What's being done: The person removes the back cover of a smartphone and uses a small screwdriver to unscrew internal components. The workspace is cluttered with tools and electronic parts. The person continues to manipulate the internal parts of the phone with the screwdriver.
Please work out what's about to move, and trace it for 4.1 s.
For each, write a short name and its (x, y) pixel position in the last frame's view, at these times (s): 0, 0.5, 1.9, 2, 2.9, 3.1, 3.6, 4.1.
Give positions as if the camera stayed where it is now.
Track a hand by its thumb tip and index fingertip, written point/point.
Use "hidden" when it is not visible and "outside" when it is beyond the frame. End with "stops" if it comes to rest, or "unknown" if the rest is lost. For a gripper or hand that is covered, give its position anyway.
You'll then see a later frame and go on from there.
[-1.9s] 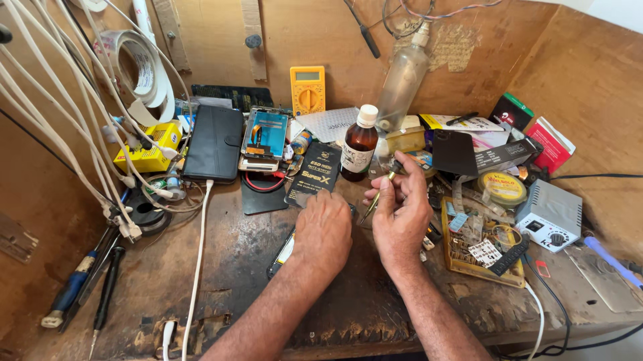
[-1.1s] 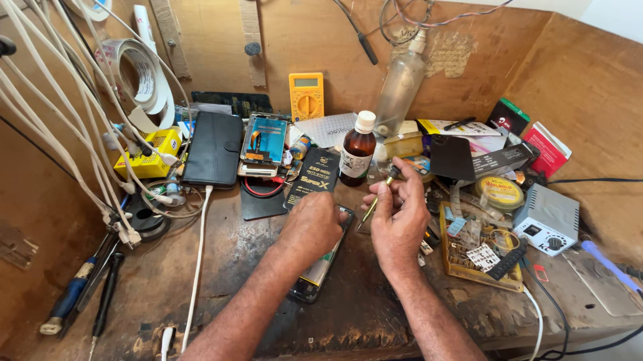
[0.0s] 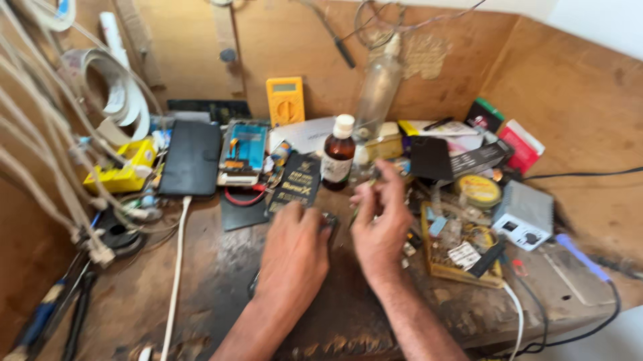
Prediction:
black smartphone with exposed battery: (293, 259) (293, 259) (293, 259) (293, 259) (290, 258) (280, 238) (283, 226) (303, 236)
small gold screwdriver with black cap: (369, 191) (356, 189) (341, 192) (340, 192) (355, 200) (377, 187) (372, 195) (367, 190)
left hand: (326, 232)/(319, 224) (322, 260)/(288, 215) (321, 266)/(284, 216) (321, 265)/(284, 216) (320, 263)/(283, 222) (312, 233)/(267, 202) (284, 193)/(293, 194) (267, 196)/(293, 190)
right hand: (366, 187)/(377, 163) (344, 198)/(361, 165) (334, 194)/(351, 161) (333, 195)/(351, 161) (351, 192)/(378, 164) (381, 183)/(409, 164) (378, 187)/(397, 171) (365, 188)/(396, 162)

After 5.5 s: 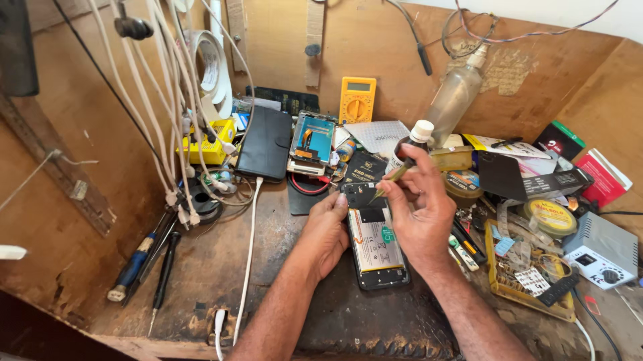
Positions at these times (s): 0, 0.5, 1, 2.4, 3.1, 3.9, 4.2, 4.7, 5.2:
small gold screwdriver with black cap: (390, 180) (392, 180) (383, 181) (366, 182) (366, 183) (368, 181) (365, 179) stops
left hand: (344, 194)/(362, 188) (348, 196)/(364, 191) (360, 215)/(367, 191) (358, 219)/(361, 193) (360, 218)/(365, 196) (361, 218)/(368, 199) stops
right hand: (385, 183)/(407, 145) (381, 184)/(409, 144) (377, 184)/(405, 144) (354, 189)/(374, 145) (354, 184)/(368, 146) (360, 173)/(371, 143) (361, 175)/(369, 146) (366, 167)/(368, 143) (362, 171)/(368, 141)

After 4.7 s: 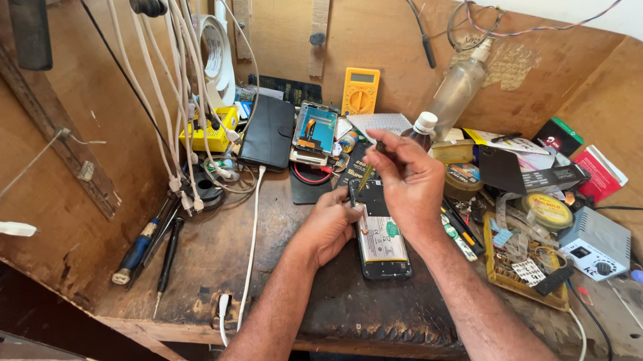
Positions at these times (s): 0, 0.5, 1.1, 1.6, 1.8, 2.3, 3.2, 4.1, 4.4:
small gold screwdriver with black cap: (370, 167) (369, 164) (373, 162) (395, 157) (385, 181) (369, 188) (417, 191) (410, 156) (390, 158)
right hand: (370, 156)/(373, 131) (366, 159)/(373, 129) (370, 162)/(379, 124) (389, 158)/(407, 117) (367, 183)/(375, 176) (363, 197)/(364, 187) (407, 198)/(415, 194) (408, 167)/(405, 155) (379, 165)/(383, 154)

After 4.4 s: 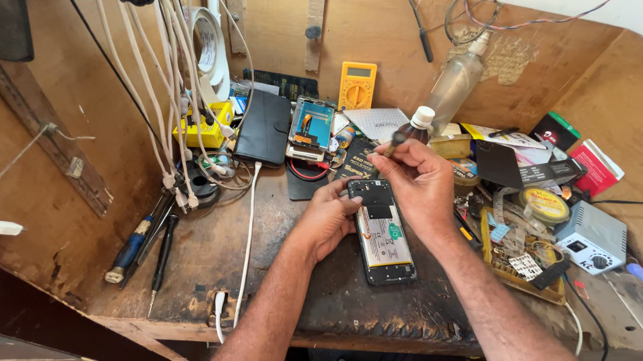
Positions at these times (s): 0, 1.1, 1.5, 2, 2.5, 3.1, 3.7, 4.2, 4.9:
small gold screwdriver with black cap: (388, 152) (371, 165) (370, 161) (369, 162) (370, 164) (369, 167) (366, 165) (369, 161) (368, 158)
right hand: (377, 160)/(381, 149) (357, 169)/(378, 129) (359, 167)/(373, 124) (358, 167)/(373, 127) (361, 170)/(373, 128) (360, 175)/(376, 130) (354, 171)/(372, 131) (357, 173)/(373, 131) (364, 157)/(370, 124)

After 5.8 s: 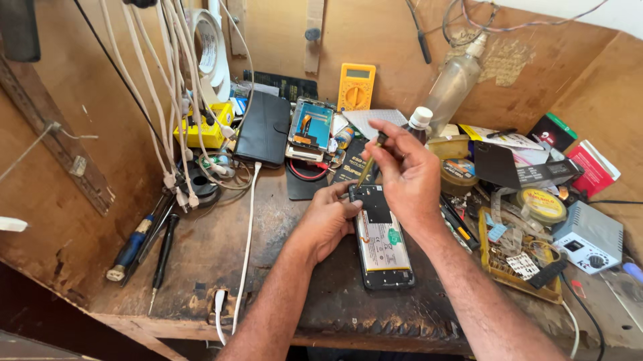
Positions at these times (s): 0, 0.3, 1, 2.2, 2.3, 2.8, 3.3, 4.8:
small gold screwdriver with black cap: (370, 162) (367, 162) (386, 156) (436, 191) (439, 188) (442, 185) (415, 163) (366, 160)
right hand: (373, 151)/(374, 124) (367, 153)/(369, 125) (391, 146)/(397, 110) (432, 191)/(435, 185) (428, 194)/(431, 186) (429, 189)/(430, 185) (404, 168)/(424, 137) (352, 167)/(368, 125)

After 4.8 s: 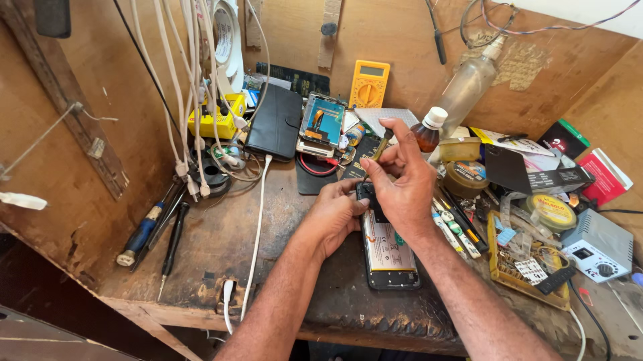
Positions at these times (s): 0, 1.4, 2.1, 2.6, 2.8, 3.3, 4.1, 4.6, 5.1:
small gold screwdriver with black cap: (378, 155) (378, 153) (375, 151) (383, 148) (380, 146) (399, 147) (375, 172) (370, 171) (400, 168)
right hand: (363, 163)/(382, 120) (373, 149)/(385, 117) (371, 143)/(383, 113) (383, 143)/(395, 102) (373, 147)/(387, 109) (393, 139)/(403, 104) (368, 181)/(373, 176) (367, 179)/(378, 178) (390, 175)/(400, 175)

